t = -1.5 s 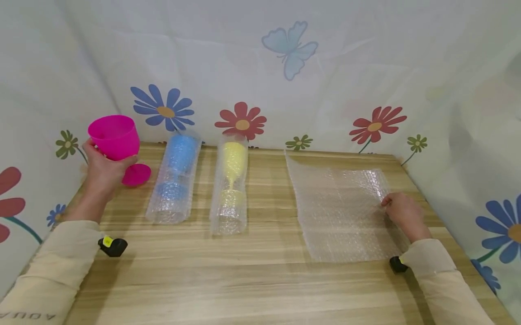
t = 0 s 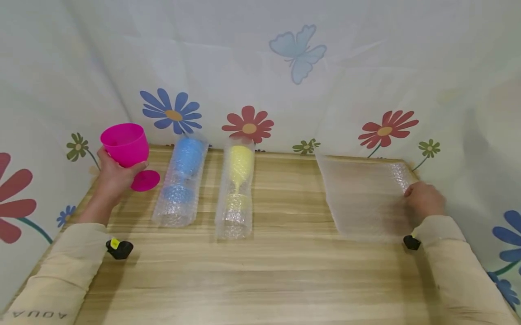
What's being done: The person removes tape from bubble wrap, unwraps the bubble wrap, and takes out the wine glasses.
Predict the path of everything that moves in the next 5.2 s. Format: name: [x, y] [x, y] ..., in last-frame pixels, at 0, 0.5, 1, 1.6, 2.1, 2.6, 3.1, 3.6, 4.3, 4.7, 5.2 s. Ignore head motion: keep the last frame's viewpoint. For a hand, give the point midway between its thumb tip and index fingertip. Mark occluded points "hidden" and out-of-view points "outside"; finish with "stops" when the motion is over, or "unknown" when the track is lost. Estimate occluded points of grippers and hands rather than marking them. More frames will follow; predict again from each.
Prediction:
yellow plastic wine glass: [239, 177] [239, 177] [239, 177] [239, 177] [239, 177] [239, 177] [239, 177] [239, 176] [241, 177] [241, 179] [244, 189]
clear bubble wrap sheet: [236, 193] [236, 193] [236, 193] [236, 193] [236, 193] [236, 193] [236, 193] [236, 193] [238, 193] [238, 196] [241, 206]
left hand: [127, 151] [127, 152] [127, 151] [126, 156] [123, 154] [169, 161] [210, 167] [225, 176] [230, 181] [231, 184] [235, 196]
right hand: [399, 196] [405, 192] [404, 192] [408, 191] [410, 190] [409, 192] stops

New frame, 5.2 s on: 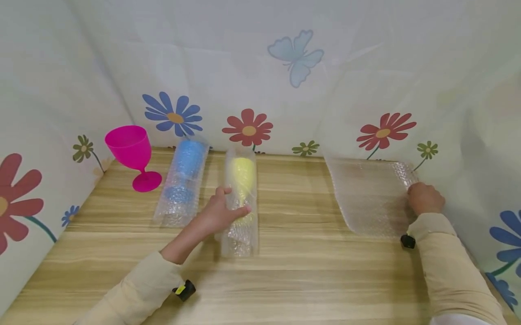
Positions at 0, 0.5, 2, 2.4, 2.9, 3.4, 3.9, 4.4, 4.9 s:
yellow plastic wine glass: [243, 190] [249, 205] [261, 207] [262, 207] stops
clear bubble wrap sheet: [241, 207] [247, 223] [262, 226] [263, 226] stops
left hand: [235, 197] [244, 217] [256, 218] [260, 218] [262, 219] [262, 219] [262, 219] [261, 219] [250, 216]
right hand: [404, 194] [402, 194] [380, 190] [355, 198] [330, 200] [298, 214] [265, 246] [254, 260] [271, 241]

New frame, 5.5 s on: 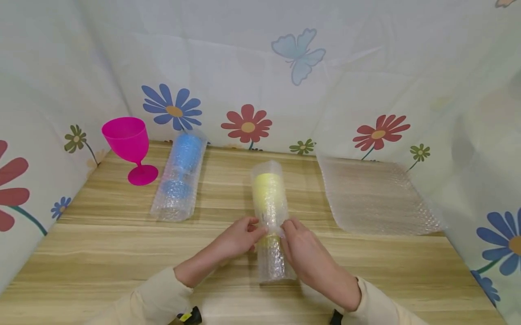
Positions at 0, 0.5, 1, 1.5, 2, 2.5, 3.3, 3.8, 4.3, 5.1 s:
yellow plastic wine glass: [269, 204] [273, 205] [259, 205] [259, 205] [259, 204] [257, 203] stops
clear bubble wrap sheet: [272, 222] [270, 224] [257, 224] stops
left hand: [258, 222] [264, 221] [251, 217] [246, 211] [244, 212] [242, 213] [247, 210] stops
right hand: [275, 233] [272, 233] [260, 230] [255, 224] [256, 225] [254, 224] [256, 225] stops

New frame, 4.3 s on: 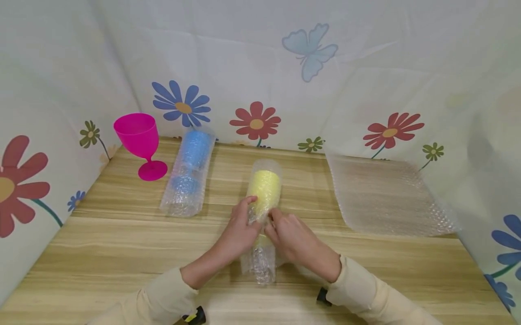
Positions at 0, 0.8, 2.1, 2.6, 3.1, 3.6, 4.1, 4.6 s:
left hand: [253, 209] [254, 209] [257, 211] [259, 204] [254, 200] [253, 188] [248, 188] [254, 189]
right hand: [263, 220] [266, 222] [273, 219] [270, 211] [274, 210] [289, 212] [300, 219] [308, 219]

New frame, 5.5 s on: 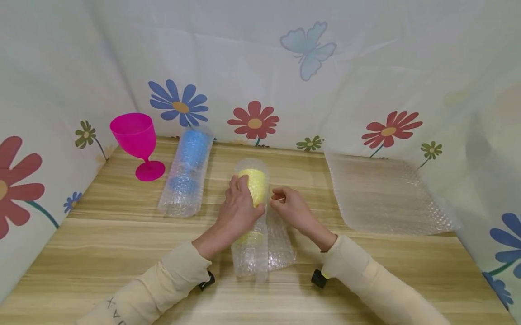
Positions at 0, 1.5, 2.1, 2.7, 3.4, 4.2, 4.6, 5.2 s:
right hand: [267, 195] [263, 194] [266, 194] [261, 188] [263, 183] [274, 179] [276, 205] [264, 225]

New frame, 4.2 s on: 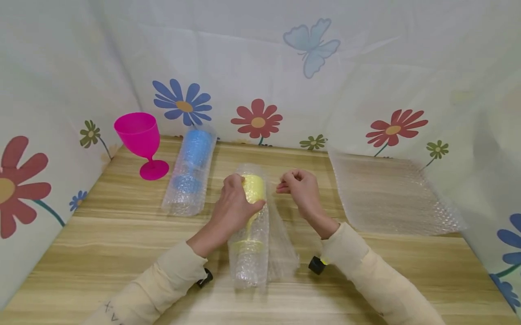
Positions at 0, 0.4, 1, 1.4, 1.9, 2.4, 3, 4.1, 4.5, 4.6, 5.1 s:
yellow plastic wine glass: [254, 199] [254, 198] [256, 196] [248, 191] [250, 200] [255, 200] [250, 203] [246, 204] [244, 204] stops
clear bubble wrap sheet: [260, 227] [261, 228] [263, 230] [262, 232] [265, 231] [272, 233] [274, 233] [281, 235] [279, 234] [279, 234] [273, 234]
left hand: [250, 191] [250, 191] [257, 191] [261, 201] [254, 200] [259, 203] [251, 204] [245, 201] [241, 200] [240, 199] [234, 199]
right hand: [278, 178] [279, 204] [267, 224] [268, 225] [279, 228] [289, 227] [295, 224] [308, 228] [308, 228] [310, 228] [313, 228]

